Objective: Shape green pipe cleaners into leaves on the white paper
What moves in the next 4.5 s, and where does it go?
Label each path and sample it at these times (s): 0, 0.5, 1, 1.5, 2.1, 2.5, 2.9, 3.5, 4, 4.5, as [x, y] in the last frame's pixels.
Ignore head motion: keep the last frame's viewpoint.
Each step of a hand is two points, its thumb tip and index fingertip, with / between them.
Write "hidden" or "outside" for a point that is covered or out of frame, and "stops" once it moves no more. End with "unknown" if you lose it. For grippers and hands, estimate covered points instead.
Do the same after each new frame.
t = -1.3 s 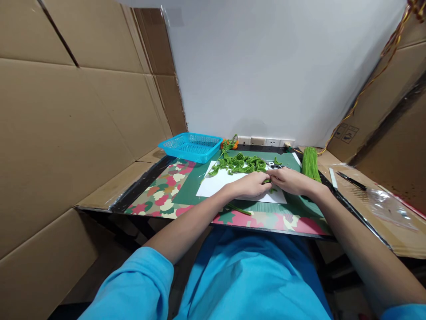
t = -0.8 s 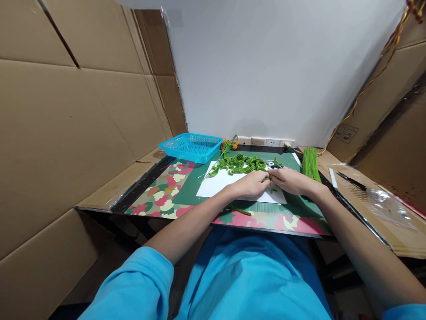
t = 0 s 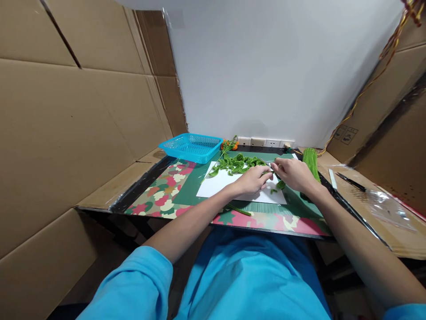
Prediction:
long green pipe cleaner: [270, 172] [272, 170] [271, 168] [273, 173] [273, 178] [273, 182] [271, 191] [269, 205] stops
left hand: [274, 174]/[271, 182] [276, 173]/[271, 182] [275, 168]/[271, 178] [276, 177]/[273, 185] [274, 183]/[272, 190] [275, 187]/[267, 194] [276, 188]/[265, 196] stops
right hand: [272, 164]/[278, 174] [272, 157]/[281, 171] [272, 157]/[278, 168] [272, 161]/[280, 172] [271, 167]/[278, 176] [270, 173]/[276, 181] [271, 177]/[275, 184] stops

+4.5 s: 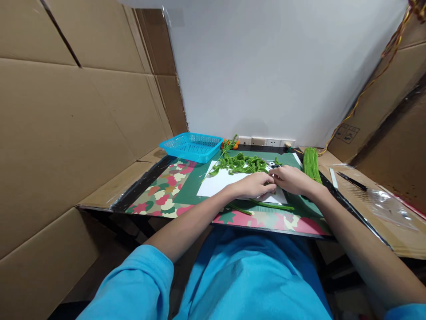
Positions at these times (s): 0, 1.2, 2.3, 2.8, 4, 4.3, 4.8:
long green pipe cleaner: [270, 204] [270, 206] [259, 150] [276, 165] [269, 161] [268, 157] [270, 160]
left hand: [276, 188]/[268, 197] [277, 191]/[265, 198] [262, 149]/[262, 156] [282, 169]/[277, 176] [271, 162]/[267, 169] stops
right hand: [273, 177]/[274, 184] [273, 180]/[274, 184] [267, 165]/[269, 146] [280, 154]/[282, 136] [279, 156]/[272, 154] [278, 157]/[271, 154] [276, 161]/[269, 159]

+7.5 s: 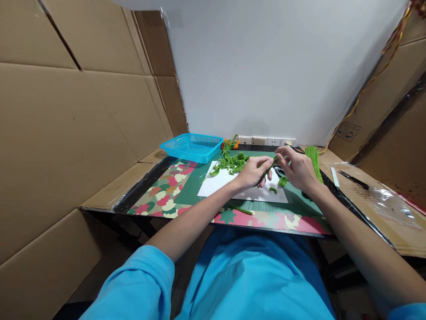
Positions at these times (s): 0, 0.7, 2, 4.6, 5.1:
long green pipe cleaner: [270, 168] [274, 166] [273, 147] hidden [247, 176]
left hand: [279, 159]/[275, 169] [280, 163]/[275, 176] [275, 148]/[271, 162] unknown
right hand: [276, 155]/[275, 155] [278, 156]/[282, 165] [278, 142]/[279, 153] unknown

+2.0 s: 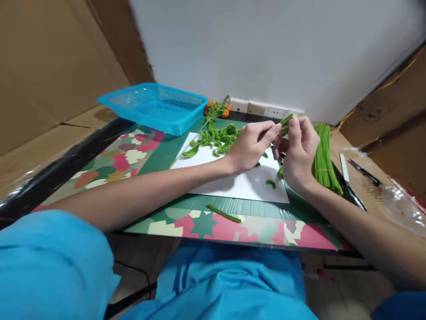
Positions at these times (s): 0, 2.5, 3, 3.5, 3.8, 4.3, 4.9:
long green pipe cleaner: [282, 124] hidden [235, 166] [248, 160] [249, 145] [261, 149] [267, 150]

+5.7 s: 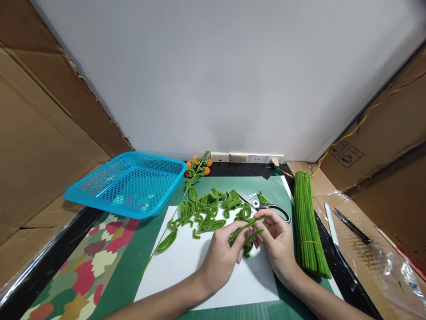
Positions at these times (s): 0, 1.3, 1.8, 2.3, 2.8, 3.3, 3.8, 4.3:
long green pipe cleaner: [247, 231] [241, 228] [242, 238] [239, 233] [236, 237] [239, 240] stops
left hand: [251, 229]/[255, 235] [246, 225]/[244, 230] [244, 235]/[239, 247] [242, 231]/[237, 242] [241, 236]/[239, 245] [241, 240]/[232, 256] [241, 237]/[234, 252] [243, 240]/[235, 256]
right hand: [256, 223]/[254, 218] [255, 222]/[255, 223] [254, 237]/[250, 237] [249, 234]/[251, 235] [248, 232]/[247, 231] [246, 244]/[242, 242] [243, 241]/[242, 241] [244, 243]/[243, 250]

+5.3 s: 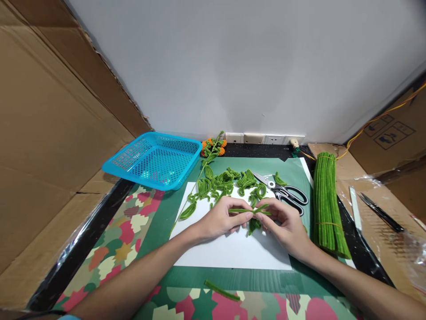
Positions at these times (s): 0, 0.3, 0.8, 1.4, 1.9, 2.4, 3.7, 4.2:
left hand: [257, 215]/[253, 222] [252, 206]/[250, 226] [248, 200]/[241, 219] [249, 202]/[245, 223] [258, 216]/[248, 220] [257, 211]/[250, 219] [251, 205]/[251, 219] [253, 205]/[250, 221]
right hand: [258, 214]/[255, 211] [262, 210]/[261, 213] [269, 204]/[269, 205] [276, 199]/[273, 198] [271, 201]/[270, 200] [270, 203]/[270, 202] [269, 204]/[268, 197] [267, 227]/[260, 217]

